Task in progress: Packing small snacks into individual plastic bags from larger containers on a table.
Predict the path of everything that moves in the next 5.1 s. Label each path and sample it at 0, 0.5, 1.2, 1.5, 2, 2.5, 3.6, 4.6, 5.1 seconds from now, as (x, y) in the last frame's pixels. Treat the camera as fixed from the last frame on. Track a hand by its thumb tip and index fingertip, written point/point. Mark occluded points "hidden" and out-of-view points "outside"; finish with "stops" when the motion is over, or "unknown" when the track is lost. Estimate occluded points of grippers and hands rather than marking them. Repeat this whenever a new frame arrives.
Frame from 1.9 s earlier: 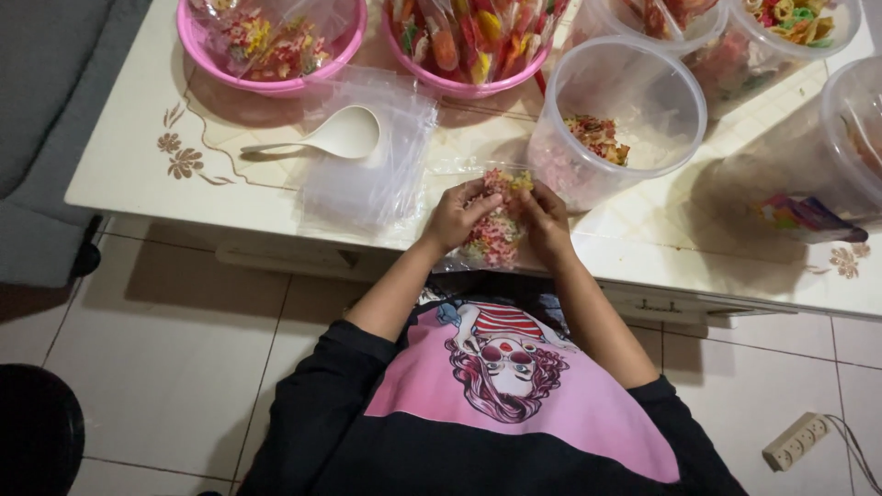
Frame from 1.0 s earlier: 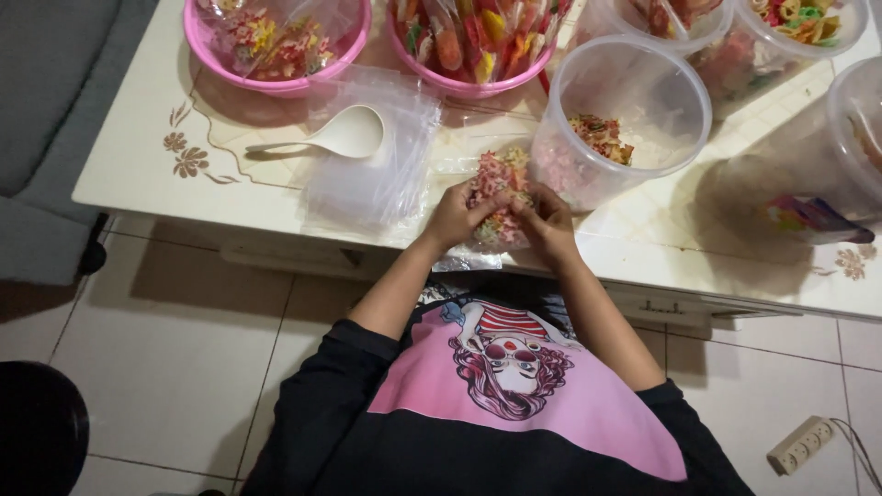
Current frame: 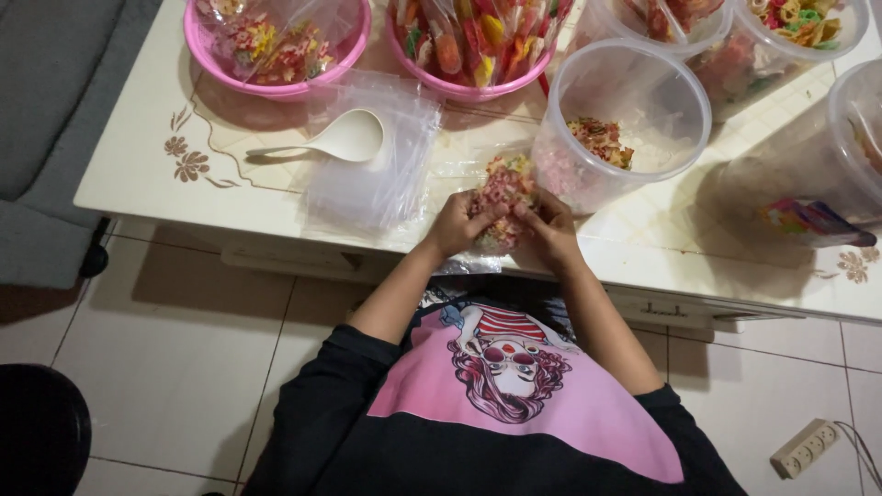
clear bag filled with colorful snacks: (503, 201) (498, 222) (497, 250) (494, 252) (493, 255) (500, 258) outside outside outside
clear zip plastic bag: hidden hidden hidden hidden hidden hidden (467, 174) (490, 223) (475, 230)
left hand: (516, 212)/(501, 218) (509, 214)/(505, 201) (504, 202)/(504, 208) (506, 201)/(506, 209) (504, 203)/(504, 210) (503, 200)/(508, 211) (485, 185)/(504, 201) (466, 178)/(470, 179) (434, 175)/(438, 173)
right hand: (508, 208)/(512, 195) (503, 212)/(517, 213) (509, 196)/(513, 192) (503, 201)/(508, 196) (503, 201)/(509, 200) (515, 207)/(518, 208) outside (541, 252)/(540, 240) (509, 262)/(494, 252)

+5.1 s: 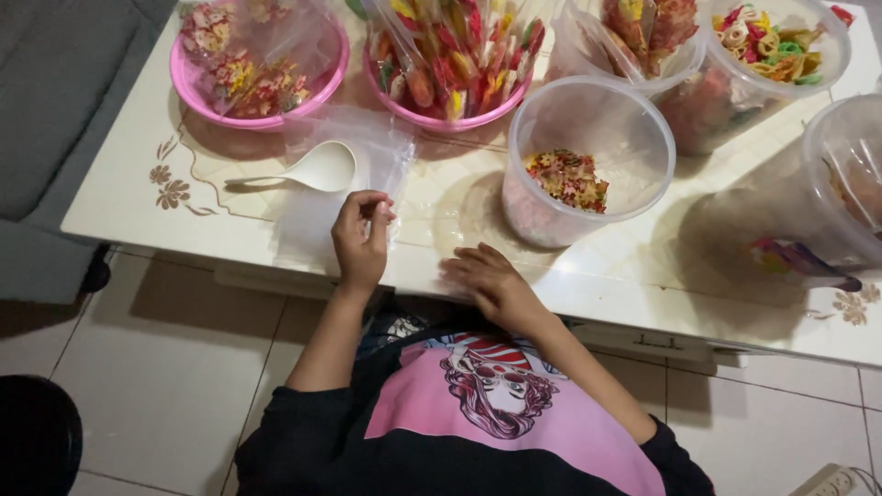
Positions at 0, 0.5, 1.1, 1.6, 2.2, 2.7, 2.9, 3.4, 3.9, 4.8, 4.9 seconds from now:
clear zip plastic bag: (434, 255) (487, 264) (519, 286) (504, 281) (488, 285) (489, 273) (487, 262) (495, 260) (469, 226) (463, 233) (460, 234)
left hand: (382, 202)/(386, 201) (476, 224)/(480, 222) (527, 264)/(533, 263) (509, 263)/(512, 260) (484, 264)/(485, 261) (492, 250)/(472, 249) (479, 255)/(471, 258) (516, 291)/(496, 213) (502, 258)/(456, 183) (504, 270)/(456, 185) (502, 271)/(454, 184)
right hand: (461, 289)/(445, 279) (515, 312)/(510, 282) (564, 267)/(561, 270) (542, 263)/(536, 262) (530, 263)/(526, 263) (488, 264)/(502, 259) (492, 260)/(499, 253) (489, 250)/(503, 250) (586, 156)/(582, 148) (557, 189)/(546, 188) (559, 186)/(544, 186)

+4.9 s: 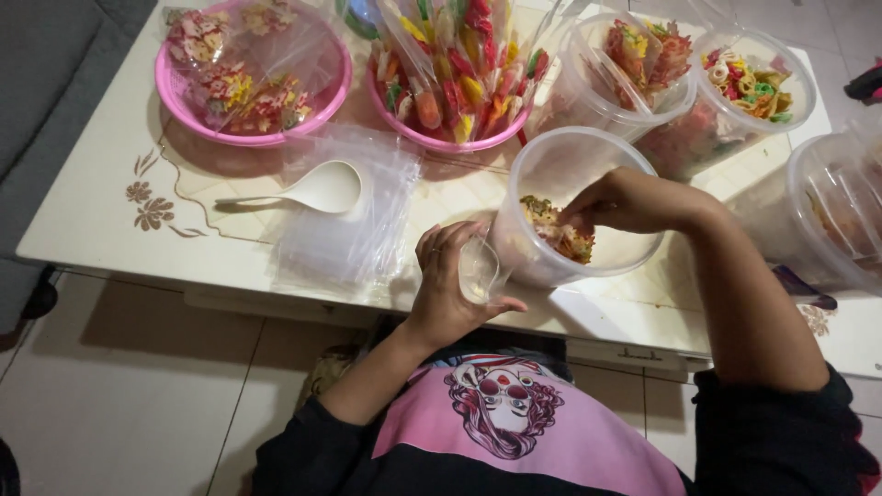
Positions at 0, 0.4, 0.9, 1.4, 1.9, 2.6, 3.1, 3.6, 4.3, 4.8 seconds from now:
clear zip plastic bag: (477, 271) (485, 264) (500, 263) (500, 272) (507, 280) (499, 272) (496, 266) (495, 269) stops
small clear plastic spoon: (558, 223) (571, 218) (526, 252) (560, 218) (561, 220) (568, 217) (575, 226) (574, 213) (557, 223) (579, 217)
left hand: (528, 313)/(479, 225) (535, 299)/(486, 218) (539, 296)/(487, 218) (543, 315)/(497, 229) (548, 324)/(507, 237) (539, 314)/(503, 233) (540, 304)/(496, 223) (541, 307)/(497, 223) (543, 316)/(504, 234) (541, 309)/(500, 232)
right hand: (573, 224)/(556, 222) (616, 213)/(593, 205) (574, 254)/(554, 252) (583, 202)/(583, 207) (579, 194)/(581, 200) (599, 207)/(580, 209) (614, 216)/(594, 213) (600, 187)/(594, 194) (570, 216)/(556, 211) (628, 205)/(606, 201)

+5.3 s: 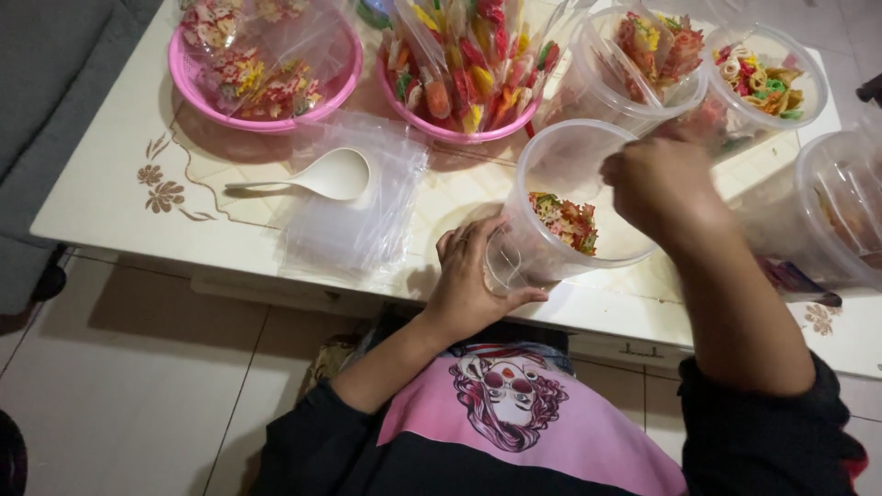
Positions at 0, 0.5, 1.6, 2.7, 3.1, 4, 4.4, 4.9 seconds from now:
small clear plastic spoon: (586, 204) (556, 221) (579, 196) (577, 212) (553, 221) (559, 220) (566, 210) (573, 220)
right hand: (615, 174)/(605, 182) (562, 222)/(546, 220) (596, 174)/(597, 177) (616, 200)/(594, 198) (594, 214)/(574, 210) (569, 226)/(555, 228) (593, 201)/(577, 202) (615, 212)/(596, 209)

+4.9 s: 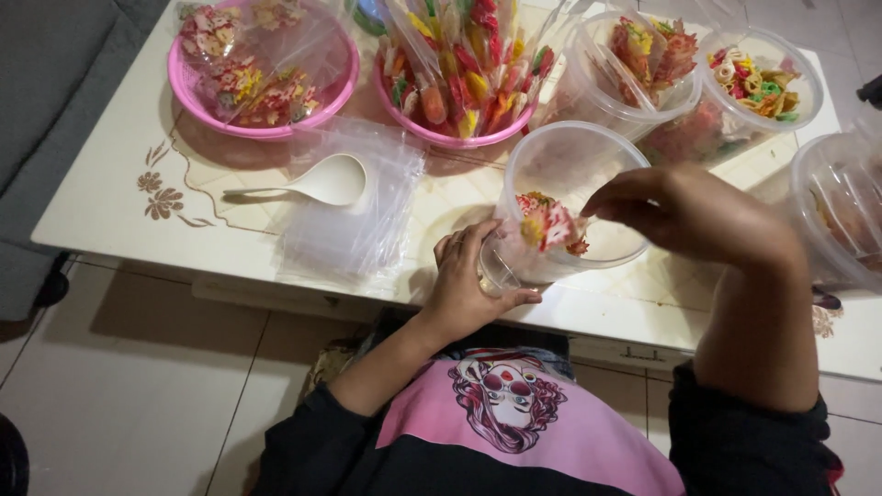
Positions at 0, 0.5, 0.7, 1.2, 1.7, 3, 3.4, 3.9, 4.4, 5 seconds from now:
small clear plastic spoon: (565, 223) (541, 250) (579, 207) (560, 217) (559, 221) (561, 229) (555, 223) (576, 207) (527, 256) (564, 216)
left hand: (538, 302)/(499, 226) (540, 310)/(498, 225) (538, 310)/(499, 227) (537, 316)/(498, 225) (534, 311)/(497, 228) (536, 314)/(500, 227) (535, 313)/(499, 227) (536, 306)/(498, 228) (539, 320)/(497, 231) (536, 321)/(504, 238)
right hand: (607, 216)/(588, 213) (573, 246)/(556, 250) (607, 213)/(598, 203) (573, 207)/(559, 209) (586, 215)/(568, 223) (576, 225)/(567, 230) (563, 221)/(546, 221) (623, 214)/(600, 209) (575, 260)/(562, 266) (582, 214)/(576, 205)

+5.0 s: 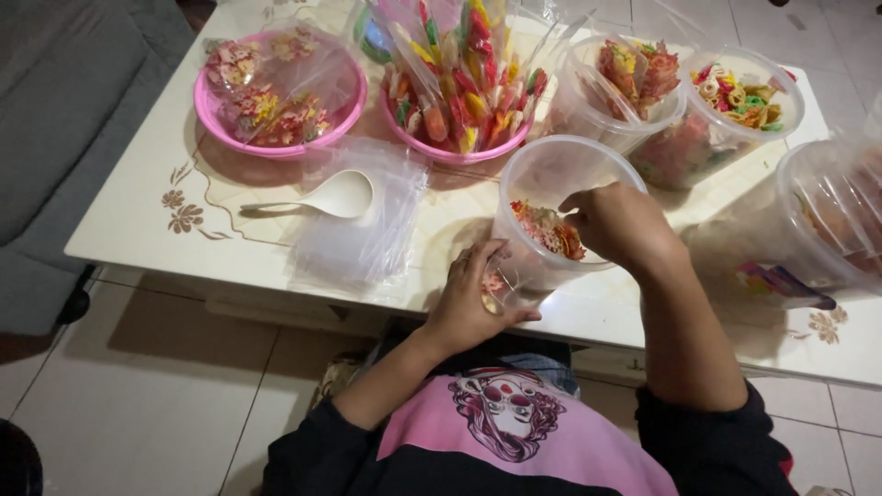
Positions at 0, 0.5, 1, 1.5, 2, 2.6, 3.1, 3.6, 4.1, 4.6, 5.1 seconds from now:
clear zip plastic bag: (498, 284) (502, 285) (501, 298) (502, 302) (506, 299) (509, 301) (507, 299) (495, 286) stops
small clear plastic spoon: (558, 223) (595, 220) (595, 220) (595, 220) (570, 231) (569, 210) (556, 225) (571, 221) (565, 240) (574, 223) (557, 232)
left hand: (534, 322)/(502, 243) (532, 324)/(514, 245) (516, 352)/(519, 264) (518, 339)/(527, 267) (522, 334)/(525, 266) (524, 340)/(529, 270) (523, 340)/(525, 266) (522, 314)/(505, 244) (526, 306)/(497, 236) stops
right hand: (576, 221)/(570, 213) (518, 313)/(514, 290) (522, 315)/(523, 313) (534, 322)/(531, 315) (565, 248)/(561, 236) (594, 195)/(586, 197) (567, 226)/(552, 227) (604, 222)/(595, 215) (610, 235)/(597, 230) (594, 210)/(591, 216) (576, 233)/(571, 238)

